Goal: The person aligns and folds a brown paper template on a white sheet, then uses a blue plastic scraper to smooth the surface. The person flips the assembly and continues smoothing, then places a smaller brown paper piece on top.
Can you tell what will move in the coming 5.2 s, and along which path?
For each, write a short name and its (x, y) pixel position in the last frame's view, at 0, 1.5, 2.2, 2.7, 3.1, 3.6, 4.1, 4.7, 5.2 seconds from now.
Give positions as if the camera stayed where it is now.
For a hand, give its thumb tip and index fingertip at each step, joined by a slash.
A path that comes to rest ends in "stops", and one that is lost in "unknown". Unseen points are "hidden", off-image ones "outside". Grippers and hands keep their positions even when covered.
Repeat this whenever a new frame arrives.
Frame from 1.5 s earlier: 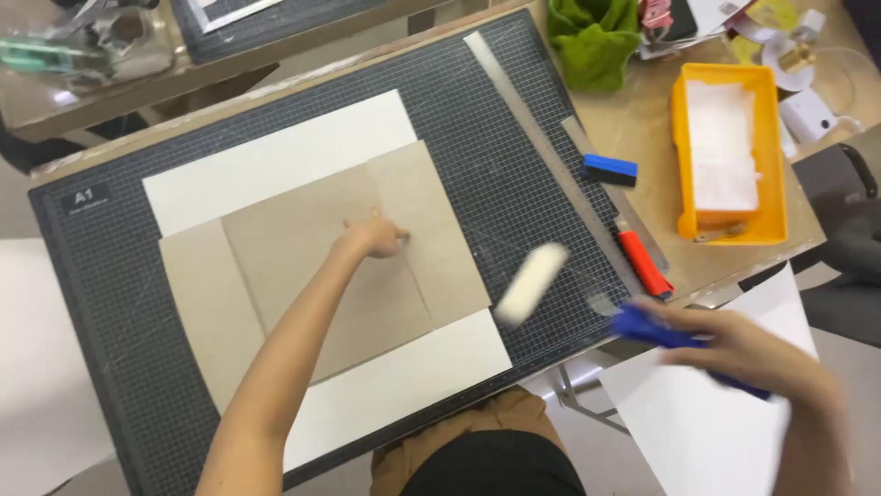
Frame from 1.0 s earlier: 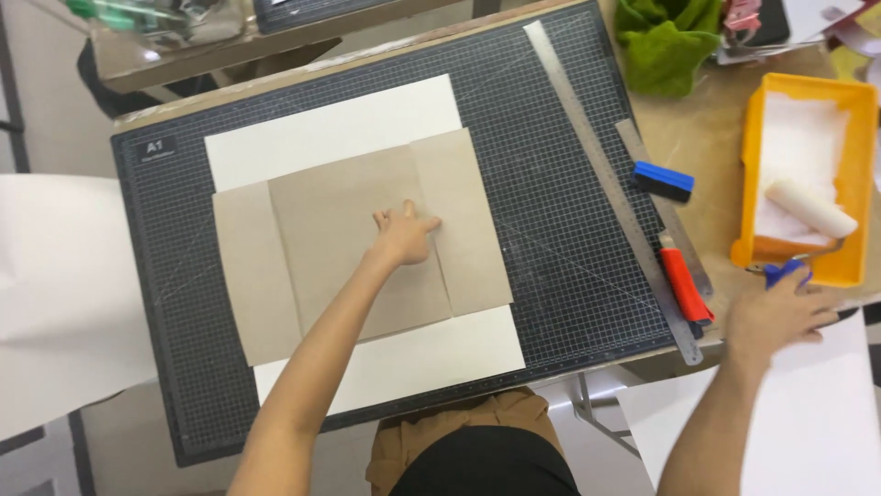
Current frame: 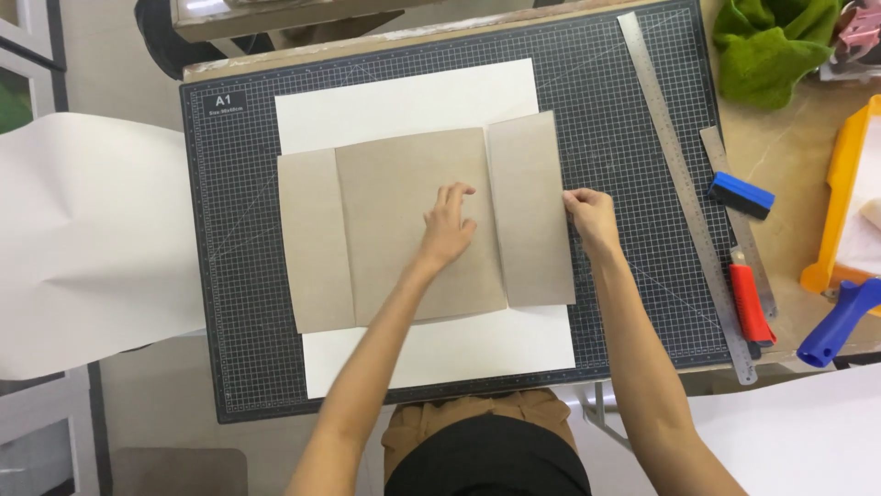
left hand: (467, 223)/(473, 191) (483, 209)/(490, 150) (478, 203)/(484, 143) (478, 202)/(484, 142) (483, 202)/(486, 136) (481, 203)/(485, 139) (481, 205)/(486, 138) (521, 190)/(534, 138) (525, 177)/(539, 125)
right hand: (562, 195)/(556, 198) (510, 304)/(549, 263) (498, 295)/(540, 260) (500, 295)/(540, 259) (498, 296)/(539, 256) (509, 296)/(537, 263) (509, 298)/(534, 266) (510, 295)/(521, 264) (535, 303)/(509, 267)

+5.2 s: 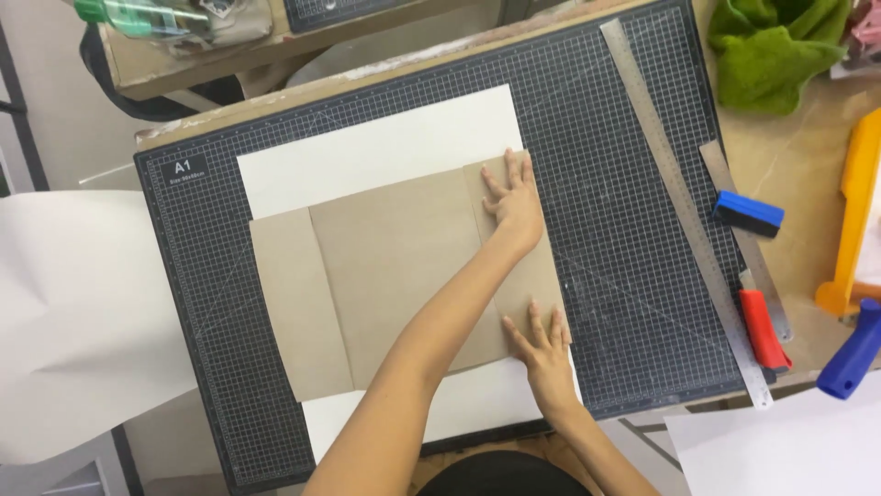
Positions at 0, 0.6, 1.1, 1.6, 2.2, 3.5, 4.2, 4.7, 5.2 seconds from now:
large brown cardboard sheet: (409, 278) (409, 278) (397, 283) (355, 340) (399, 285) (407, 275) stops
left hand: (515, 214)/(526, 157) (529, 214)/(526, 170) (363, 183)/(360, 179) (225, 178)/(303, 208) (384, 178)/(380, 184) (395, 197)/(394, 185) (434, 233)/(442, 199) (476, 234)/(467, 190) (469, 224)/(452, 176)
right hand: (538, 352)/(506, 319) (534, 362)/(507, 318) (378, 411)/(409, 390) (403, 470)/(433, 438) (470, 366)/(442, 379) (476, 355)/(448, 366) (476, 356)/(447, 366) (482, 291)/(477, 310) (474, 204)/(465, 185)

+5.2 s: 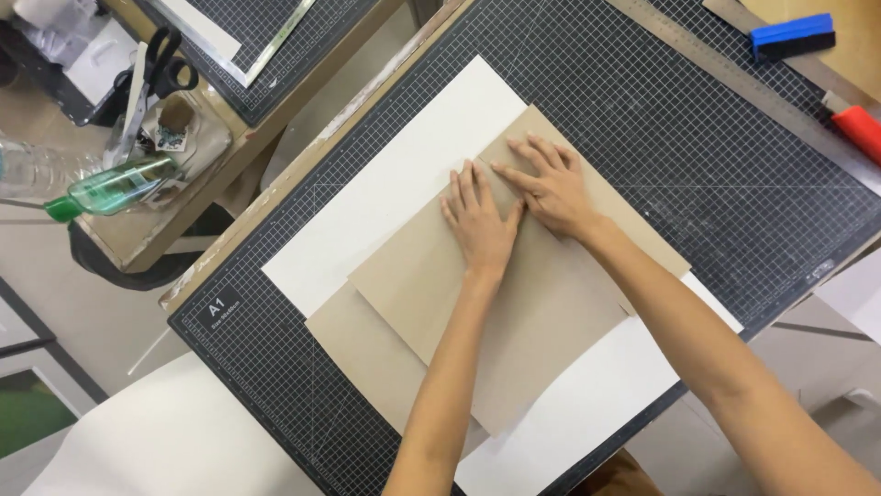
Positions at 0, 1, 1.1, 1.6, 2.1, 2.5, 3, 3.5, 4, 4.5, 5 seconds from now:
left hand: (520, 205)/(479, 169) (513, 197)/(470, 161) (514, 198)/(468, 163) (508, 192)/(469, 166) (509, 188)/(470, 164) (508, 188)/(469, 165) (511, 189)/(470, 166) (513, 187)/(473, 168) stops
right hand: (516, 183)/(495, 170) (579, 278)/(562, 248) (606, 311)/(586, 271) (610, 331)/(584, 288) (611, 329)/(585, 286) (610, 329)/(584, 286) (610, 326)/(583, 286) (617, 329)/(595, 268) (620, 330)/(596, 278) (615, 328)/(590, 280) (615, 326)/(588, 280)

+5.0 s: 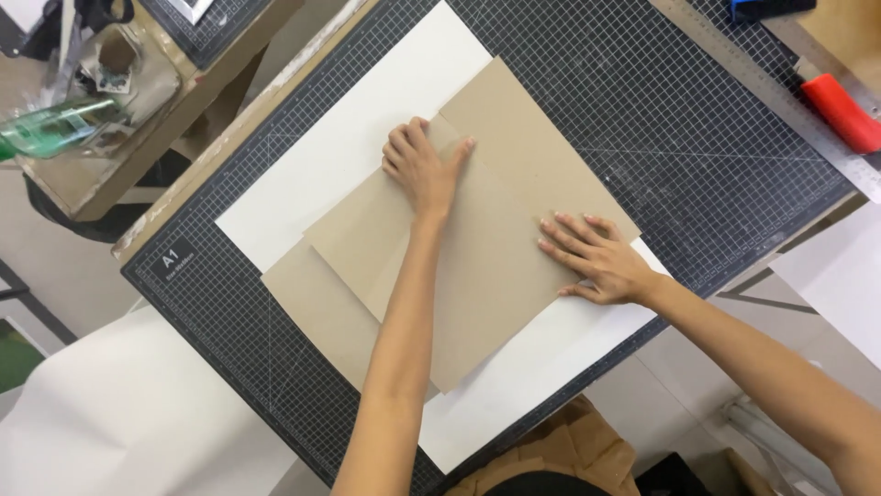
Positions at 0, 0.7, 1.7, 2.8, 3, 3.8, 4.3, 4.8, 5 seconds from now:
narrow brown cardboard strip: (330, 314) (330, 314) (330, 314) (330, 314) (330, 314) (330, 314) (320, 391) (308, 397) (336, 350)
left hand: (469, 143)/(425, 127) (520, 151)/(494, 96) (455, 158)/(402, 124) (392, 192)/(318, 195) (393, 195)/(325, 192) (338, 399)/(318, 386) (271, 430)/(305, 366) (296, 439)/(298, 375) (359, 357)/(308, 351)
right hand: (559, 293)/(536, 246) (539, 223)/(563, 195) (531, 221)/(565, 185) (463, 168)/(481, 123) (511, 236)/(530, 190) (442, 281)/(437, 246) (352, 331)/(360, 312) (322, 257)/(297, 246) (328, 254)/(302, 242)

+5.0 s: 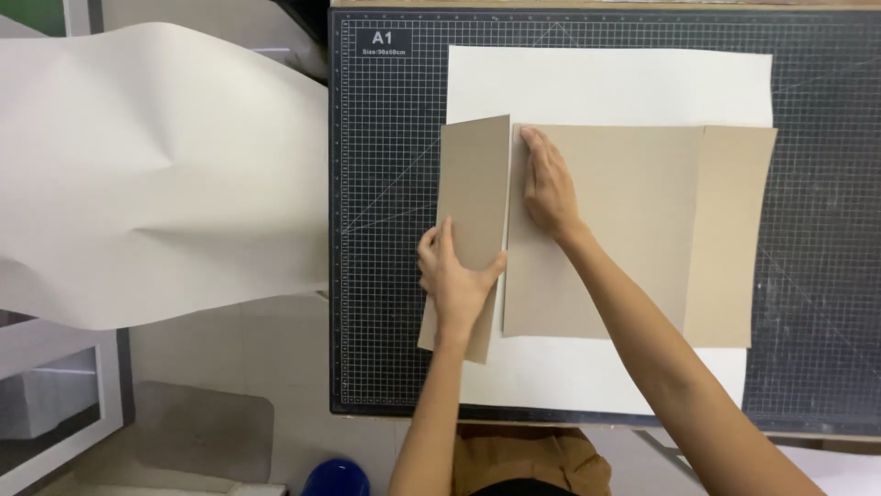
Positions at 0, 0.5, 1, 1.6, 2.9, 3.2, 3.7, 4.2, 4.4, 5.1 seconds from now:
narrow brown cardboard strip: (467, 237) (477, 223) (478, 223) (480, 222) (481, 221) (480, 219) (485, 220) (488, 216) (488, 216) (502, 234)
left hand: (507, 257)/(449, 218) (510, 250)/(456, 209) (508, 249)/(457, 207) (509, 250)/(462, 207) (514, 315)/(460, 261) (515, 317)/(473, 267) (512, 295)/(491, 256) (500, 182)/(482, 135) (501, 181)/(479, 131) (525, 173)/(492, 106)
right hand: (532, 158)/(523, 131) (505, 166)/(502, 139) (504, 166)/(503, 138) (501, 170)/(501, 143) (508, 165)/(505, 141) (504, 164)/(506, 140) (486, 194)/(506, 147) (501, 181)/(504, 147) (505, 180)/(504, 149) (498, 218)/(526, 166)

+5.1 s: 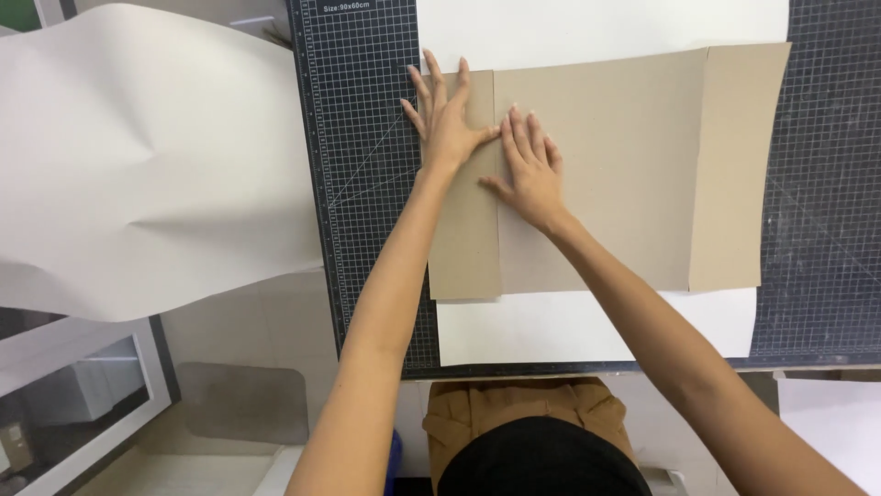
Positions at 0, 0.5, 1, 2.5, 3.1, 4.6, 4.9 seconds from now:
left hand: (505, 127)/(462, 57) (507, 71)/(480, 24) (506, 78)/(481, 33) (536, 225)/(483, 195) (491, 93)/(437, 87) (709, 195)/(727, 151) (780, 96)/(794, 37)
right hand: (480, 179)/(503, 120) (493, 195)/(506, 143) (503, 295)/(509, 233) (700, 213)/(755, 197) (684, 230)/(720, 205) (685, 232)/(724, 213) (685, 235)/(719, 219)

